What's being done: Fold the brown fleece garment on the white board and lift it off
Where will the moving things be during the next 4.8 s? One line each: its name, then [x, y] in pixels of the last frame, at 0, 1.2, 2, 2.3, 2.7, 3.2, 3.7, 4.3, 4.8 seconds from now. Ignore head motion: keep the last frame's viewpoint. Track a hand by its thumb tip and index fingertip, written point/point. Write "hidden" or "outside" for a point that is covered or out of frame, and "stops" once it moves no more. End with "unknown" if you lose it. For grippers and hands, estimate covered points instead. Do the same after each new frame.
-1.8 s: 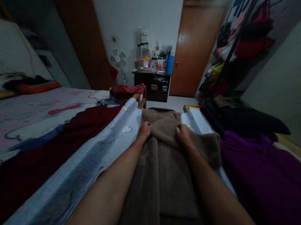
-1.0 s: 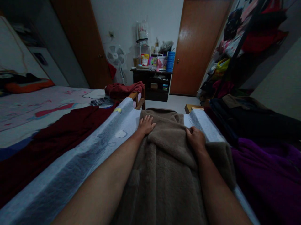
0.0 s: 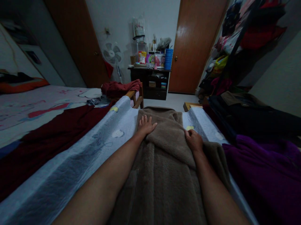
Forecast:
brown fleece garment: [161, 164] [163, 174] [163, 175] [163, 175] [164, 176] [164, 176] [164, 175] [164, 172] [164, 170]
left hand: [156, 123]/[150, 118] [154, 131]/[155, 128] [148, 133]/[152, 128] [151, 138]/[155, 132] [155, 136]/[156, 132] [152, 138]/[151, 131] [153, 135]/[153, 133] [158, 139]/[160, 132] [161, 126]/[158, 121]
right hand: [185, 131]/[186, 134] [191, 137]/[190, 132] [235, 127]/[237, 125] [231, 133]/[232, 129] [229, 153]/[229, 139] [241, 131]/[234, 124] [236, 127]/[232, 124] [221, 142]/[221, 138] [231, 132]/[229, 130]

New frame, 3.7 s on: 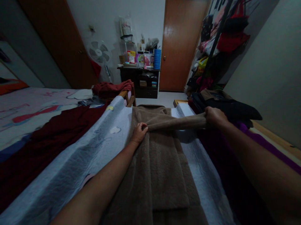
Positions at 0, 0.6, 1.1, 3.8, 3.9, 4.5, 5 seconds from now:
left hand: [147, 128]/[147, 126] [152, 131]/[153, 125] [153, 120]/[150, 116] [145, 111]/[145, 110] [144, 112]/[144, 110] [149, 119]/[149, 116] [157, 139]/[159, 129]
right hand: [208, 116]/[206, 113] [199, 128]/[199, 125] [205, 119]/[204, 119] [134, 181]/[136, 158] [133, 182]/[135, 158] unknown

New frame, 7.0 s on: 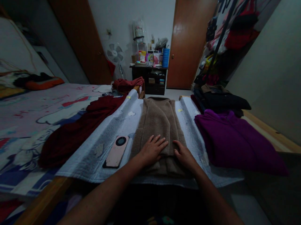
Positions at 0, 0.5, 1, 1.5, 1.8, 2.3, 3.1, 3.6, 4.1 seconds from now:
left hand: [163, 155]/[169, 143] [153, 128]/[153, 123] [151, 118]/[153, 114] [150, 118]/[152, 113] [162, 119]/[160, 113] [162, 139]/[165, 131] [154, 180]/[162, 153] [154, 166]/[161, 157] [152, 165]/[155, 155]
right hand: [175, 150]/[173, 141] [167, 139]/[167, 133] [165, 137]/[165, 129] [163, 139]/[164, 131] [159, 144]/[159, 134] [164, 156]/[159, 147] [167, 176]/[160, 153] [165, 166]/[159, 154] [162, 158]/[159, 156]

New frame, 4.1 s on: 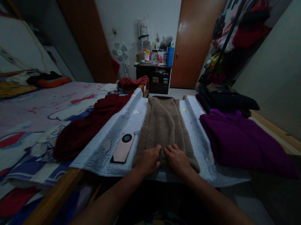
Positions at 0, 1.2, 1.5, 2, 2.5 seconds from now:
brown fleece garment: [164, 131] [164, 131] [163, 130] [161, 120] [170, 108]
left hand: [157, 161]/[161, 152] [163, 132]/[168, 128] [173, 132]/[177, 125] [167, 123]/[173, 121] [149, 104]/[153, 109]
right hand: [167, 155]/[164, 153] [167, 152]/[164, 152] [168, 150]/[162, 146] [176, 133]/[167, 127] [176, 102]/[170, 94]

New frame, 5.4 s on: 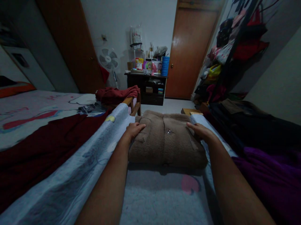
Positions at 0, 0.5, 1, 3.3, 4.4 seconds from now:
brown fleece garment: [166, 139] [165, 134] [162, 136] [163, 137] [177, 212]
left hand: [147, 125]/[145, 127] [146, 124]/[144, 116] [143, 125]/[136, 116] unknown
right hand: [186, 123]/[187, 127] [184, 121]/[185, 115] [177, 122]/[179, 115] [182, 130]/[178, 129] [220, 179]/[205, 174]

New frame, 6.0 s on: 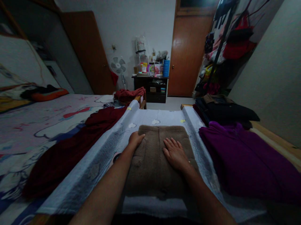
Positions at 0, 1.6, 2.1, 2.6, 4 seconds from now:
brown fleece garment: [160, 158] [165, 141] [165, 108] [168, 144] [167, 159]
left hand: [146, 136]/[144, 135] [142, 125]/[144, 121] [145, 114]/[143, 107] unknown

